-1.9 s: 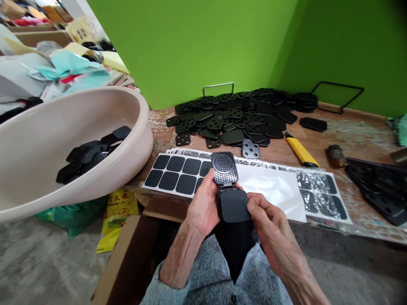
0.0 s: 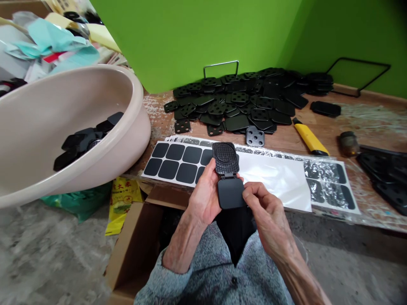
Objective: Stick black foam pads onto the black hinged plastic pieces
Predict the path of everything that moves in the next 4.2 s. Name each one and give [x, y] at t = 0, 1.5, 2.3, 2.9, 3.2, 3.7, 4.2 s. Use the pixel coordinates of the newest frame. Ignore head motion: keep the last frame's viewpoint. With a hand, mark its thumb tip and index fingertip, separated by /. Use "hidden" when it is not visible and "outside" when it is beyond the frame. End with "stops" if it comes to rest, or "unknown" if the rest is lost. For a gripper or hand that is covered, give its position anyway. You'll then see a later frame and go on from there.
white backing sheet of foam pads: [224, 172] [224, 172] [224, 170] [236, 167] [237, 160] stops
black foam pad: hidden [222, 177] [229, 182] [256, 169] [254, 173] [268, 176] [270, 187]
left hand: [216, 160]/[237, 162] [182, 184]/[191, 203] [222, 182]/[223, 195] [225, 175]/[228, 179] [237, 180]/[246, 202] [234, 137]/[236, 126] [233, 106]/[235, 110]
right hand: [246, 192]/[246, 197] [242, 193]/[225, 182] [235, 187]/[227, 185] [270, 164]/[265, 171] [268, 184]/[261, 178] [285, 174]/[280, 179] [297, 196]/[287, 190]

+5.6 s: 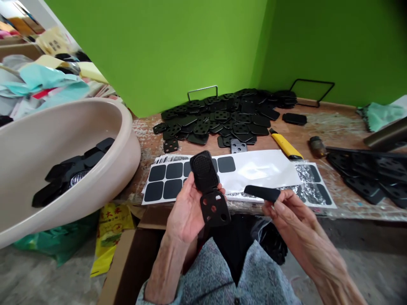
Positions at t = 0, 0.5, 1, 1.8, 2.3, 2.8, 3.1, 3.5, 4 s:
black foam pad: [262, 193] [236, 169] [234, 169] [221, 191] [217, 193] [209, 187] [232, 163] [234, 153] [232, 154]
black hinged plastic piece: [210, 190] [197, 189] [193, 193] [179, 206] [175, 208] [176, 203] [191, 196] [193, 198] [200, 192]
left hand: [196, 174]/[212, 176] [193, 184]/[195, 172] [183, 191]/[180, 174] [162, 180]/[190, 170] [159, 180]/[188, 168] [160, 181]/[177, 179] [182, 189]/[182, 180] [174, 186]/[183, 182] [196, 204]/[185, 177]
right hand: [279, 202]/[281, 205] [233, 198]/[241, 184] [231, 199]/[239, 184] [203, 241]/[201, 226] [195, 244]/[193, 227] [201, 234]/[200, 215] [214, 201]/[233, 177] [217, 194]/[233, 167] [226, 186]/[235, 166]

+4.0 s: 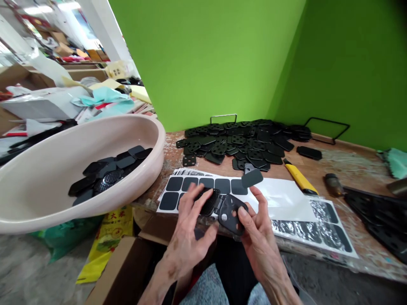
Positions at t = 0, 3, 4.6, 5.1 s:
black foam pad: [252, 178] [291, 189] [264, 217] [252, 223]
black hinged plastic piece: [219, 208] [226, 152] [216, 198] [222, 202]
left hand: [215, 219]/[209, 192] [216, 143]/[218, 143] [206, 188]/[227, 196] [211, 191]/[229, 195]
right hand: [245, 207]/[253, 189] [302, 209]/[304, 203] [279, 222]/[281, 215] unknown

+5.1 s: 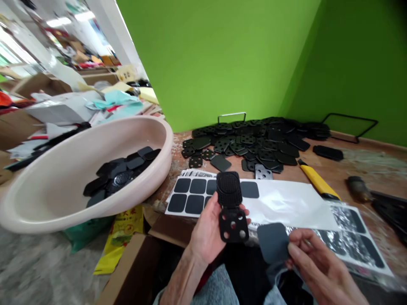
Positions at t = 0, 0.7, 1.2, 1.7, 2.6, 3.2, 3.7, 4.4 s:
black foam pad: [265, 230] [248, 237] [243, 236] [241, 235] [240, 234] [238, 233] hidden hidden
black hinged plastic piece: [231, 207] [239, 214] [238, 214] [238, 215] [236, 214] [234, 212] hidden hidden
left hand: [220, 195]/[239, 200] [227, 200]/[248, 206] [227, 201]/[248, 205] [227, 202]/[250, 210] [226, 200]/[245, 207] [223, 201]/[243, 208] unknown

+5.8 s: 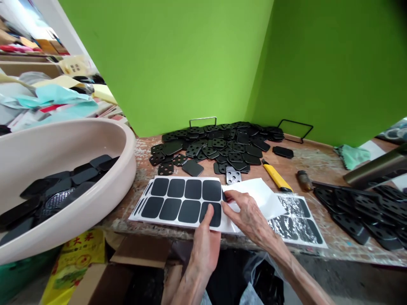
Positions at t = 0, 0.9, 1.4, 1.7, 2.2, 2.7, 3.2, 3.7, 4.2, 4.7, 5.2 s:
white backing sheet of foam pads: [213, 202] [220, 205] stops
black foam pad: [226, 196] [256, 187] [223, 215] [241, 211] [248, 217] [234, 245] [222, 249] [217, 249] [215, 248] stops
black hinged plastic piece: [188, 164] [188, 164] [188, 164] [190, 167] [191, 152] [201, 209] [210, 224] stops
left hand: [214, 204]/[210, 194] [228, 220]/[241, 245] [218, 206]/[223, 201] [185, 172]/[195, 160] [192, 160]/[196, 157] [188, 195]/[212, 205] [200, 209]/[219, 212] [202, 211]/[220, 213] [201, 211]/[220, 213] [199, 211]/[221, 215] [199, 212]/[218, 213]
right hand: [224, 203]/[221, 198] [265, 196]/[261, 194] [237, 210]/[236, 210] [254, 207]/[252, 214] [262, 219]/[260, 216] [249, 238]/[249, 230] [237, 242]/[231, 244] [233, 244]/[232, 253] [230, 243]/[226, 249] stops

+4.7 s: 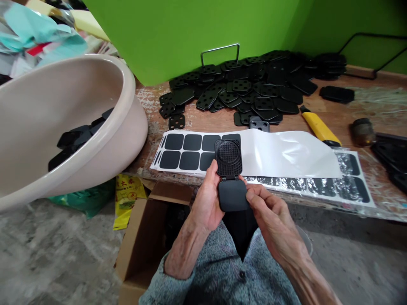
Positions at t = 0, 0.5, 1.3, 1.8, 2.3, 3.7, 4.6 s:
black foam pad: [233, 195] [232, 194] [228, 193] [181, 187] hidden hidden hidden
black hinged plastic piece: [230, 175] [229, 175] [224, 172] [168, 157] hidden hidden hidden
black hinged plastic piece: hidden hidden hidden hidden hidden [222, 124] [238, 141]
left hand: [216, 161]/[242, 165] [215, 161]/[238, 163] [206, 161]/[234, 164] [163, 147]/[176, 148] unknown
right hand: [250, 192]/[248, 199] [249, 191]/[249, 198] [245, 192]/[244, 196] [236, 185]/[233, 176] [235, 143]/[234, 131] [244, 122]/[247, 105] [268, 135]/[255, 132]

